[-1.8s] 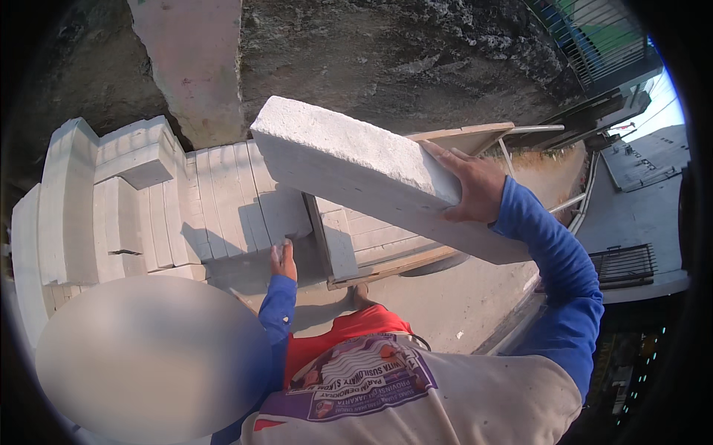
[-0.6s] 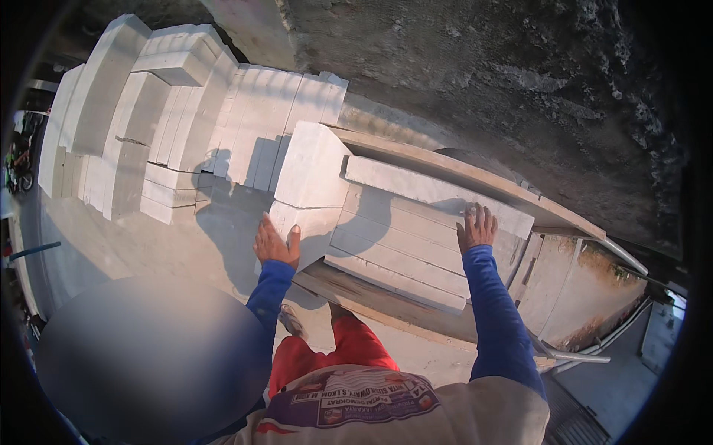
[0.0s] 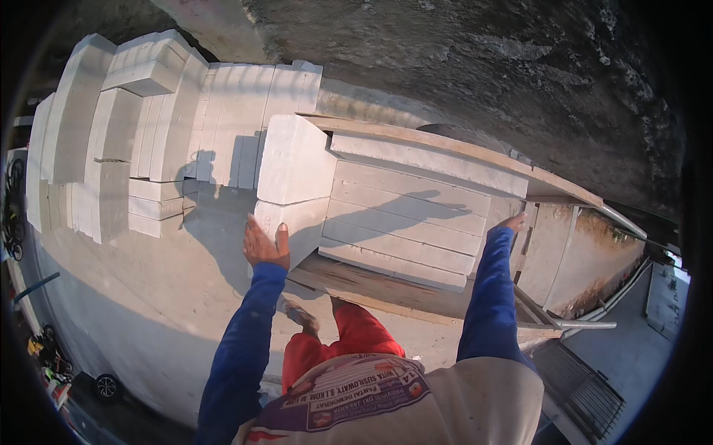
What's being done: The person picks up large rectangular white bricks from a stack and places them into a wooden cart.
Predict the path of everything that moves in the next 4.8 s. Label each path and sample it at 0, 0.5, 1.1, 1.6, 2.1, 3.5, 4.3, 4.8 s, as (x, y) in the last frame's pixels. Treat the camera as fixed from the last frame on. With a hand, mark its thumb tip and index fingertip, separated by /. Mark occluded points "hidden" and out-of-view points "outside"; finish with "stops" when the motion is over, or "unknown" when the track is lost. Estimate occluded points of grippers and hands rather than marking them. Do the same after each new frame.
cracked white brick: (111, 165) (111, 165) (111, 165) (111, 165) (111, 170) (225, 328) (433, 222) (429, 204)
left hand: (276, 231)/(241, 220) (284, 229)/(249, 219) (249, 212)/(253, 207) (110, 256)/(124, 256) (116, 246)/(130, 241) (134, 326)/(150, 305) (334, 195)/(342, 198) (332, 163)/(337, 174)
right hand: (510, 204)/(506, 211) (518, 178)/(513, 178) (228, 208)/(239, 176) (118, 107)/(137, 97) (112, 124)/(123, 102) (352, 359)/(430, 325) (489, 240)/(499, 260) (473, 217)/(492, 244)

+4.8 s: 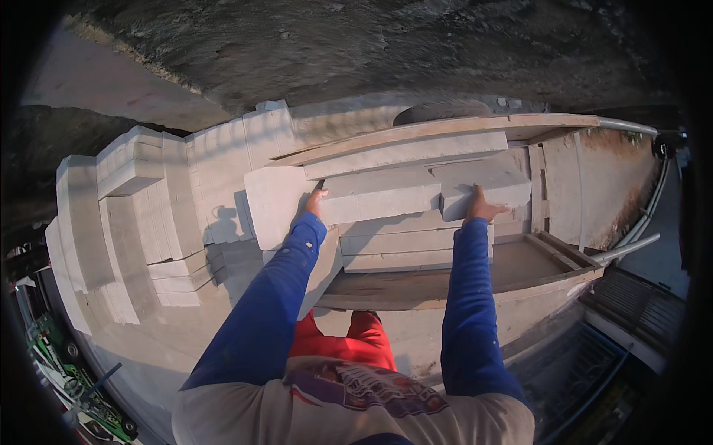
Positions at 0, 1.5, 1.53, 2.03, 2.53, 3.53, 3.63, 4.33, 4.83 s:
cracked white brick: (423, 191) (416, 172) (418, 169) (415, 180) (418, 181) stops
wooden cart: (435, 222) (435, 222) (435, 222) (435, 222) (435, 222) (435, 222) (435, 222) (441, 205) (446, 203)
left hand: (320, 189)/(331, 195) (377, 162)/(361, 116) (375, 162)/(360, 117) (369, 158)/(360, 131) (365, 162)/(359, 140) (353, 155)/(350, 143) (353, 154)/(351, 143) (355, 144)/(352, 136) (354, 139)/(351, 130)
right hand: (474, 185)/(505, 203) (503, 148)/(502, 159) (500, 149)/(502, 160) (447, 172)/(469, 194) (443, 204)/(433, 199) (461, 178)/(461, 185) (446, 178)/(446, 186) (428, 285)/(429, 300) (425, 280)/(429, 296)

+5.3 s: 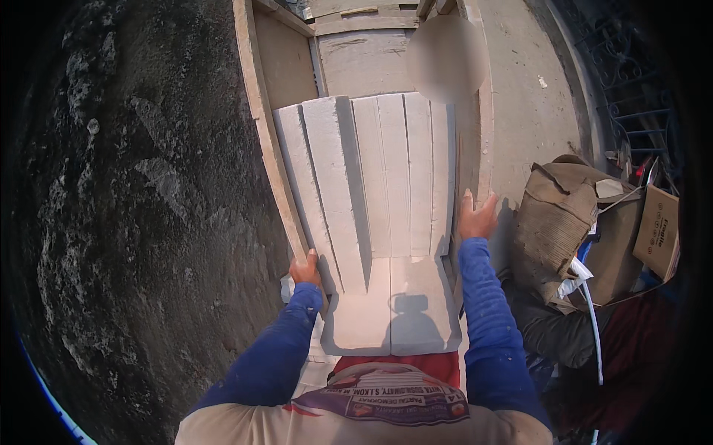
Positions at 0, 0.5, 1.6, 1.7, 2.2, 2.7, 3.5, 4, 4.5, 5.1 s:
cracked white brick: (340, 195) (340, 195) (322, 197) (326, 194) (323, 231) (345, 309) stops
large white brick: hidden hidden hidden hidden hidden (331, 302) (331, 302) (331, 302) (341, 302) (351, 303)
wooden cart: (373, 156) (389, 156) (401, 165) stops
left hand: (311, 252)/(305, 251) (319, 251)/(312, 251) (328, 250)/(313, 246) (327, 249)/(312, 246) (329, 240)/(314, 239) (354, 334)/(337, 333) (464, 353)/(464, 352) (488, 342)/(487, 339) (490, 346)/(490, 341) (493, 346)/(492, 341)
right hand: (470, 194)/(488, 192) (406, 177)/(420, 157) (351, 79)/(339, 89) (357, 88)/(346, 95) (363, 159)/(357, 160) (374, 219)/(379, 209) (422, 340)/(420, 326) (397, 264)/(384, 249) (400, 270)/(381, 260) (422, 271)/(406, 259)

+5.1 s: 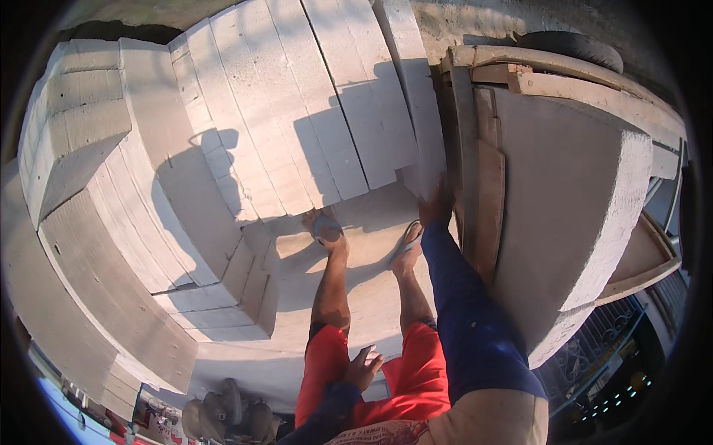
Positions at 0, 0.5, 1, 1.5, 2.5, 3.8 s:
large white brick: (414, 100) (425, 136) (433, 205) (459, 353) (412, 384) (664, 252)
left hand: (381, 359)/(372, 348) (370, 361)/(363, 352) (372, 361)/(364, 351) (344, 340)/(342, 341) (351, 378)/(338, 368) (607, 226)/(586, 217)
right hand: (419, 197)/(442, 172) (421, 221)/(446, 200) (410, 277)/(434, 256) (402, 348)/(431, 317) (407, 351)/(402, 336) (648, 265)/(642, 263)

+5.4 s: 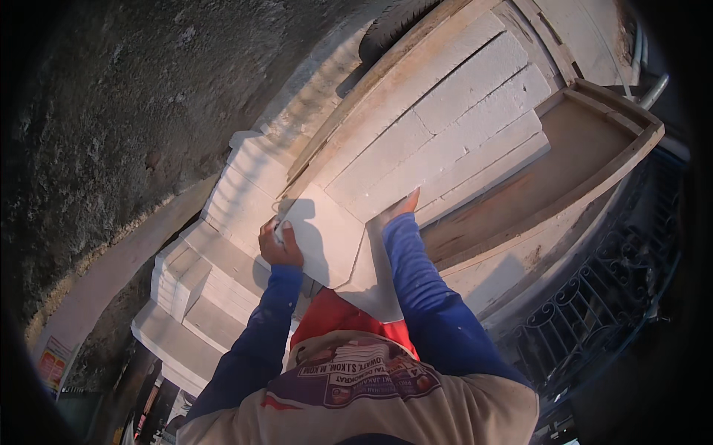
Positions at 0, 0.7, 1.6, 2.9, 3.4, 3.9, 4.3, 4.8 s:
large white brick: (289, 180) (289, 180) (289, 180) (299, 176) (311, 183) (337, 238) (358, 306) (415, 405)
left hand: (286, 225)/(276, 220) (287, 226)/(278, 220) (294, 240)/(266, 228) (357, 324)/(354, 320) (355, 329)/(352, 323) (343, 332)/(343, 325) (339, 317)/(347, 319) (390, 382)/(383, 367)
right hand: (417, 186)/(396, 177) (545, 82)/(534, 75) (346, 319)/(346, 318) (329, 199)/(328, 178) (349, 226)/(352, 202) (351, 278)/(360, 254) (363, 333)/(375, 313) (428, 444)/(434, 428)

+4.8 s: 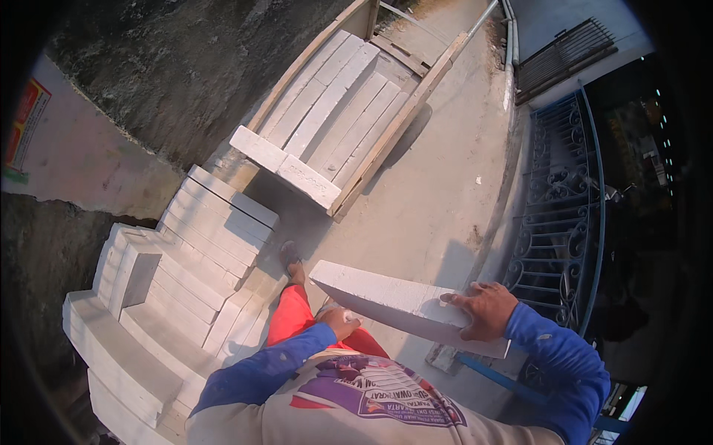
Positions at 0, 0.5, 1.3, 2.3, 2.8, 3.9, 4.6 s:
large white brick: (407, 309) (474, 225) (355, 99) (355, 112) (352, 130) (340, 104) hidden
left hand: (366, 314)/(353, 311) (436, 267)/(432, 216) (358, 116)/(339, 96) (323, 145)/(333, 148) (330, 173)/(333, 182) (314, 200)/(313, 199) (348, 283)/(341, 298)
right hand: (460, 333)/(445, 295) (558, 225)/(522, 204) (408, 47)/(381, 45) (389, 52)/(389, 57) (397, 68)/(397, 68) (311, 125)/(297, 121) (259, 217)/(265, 201)

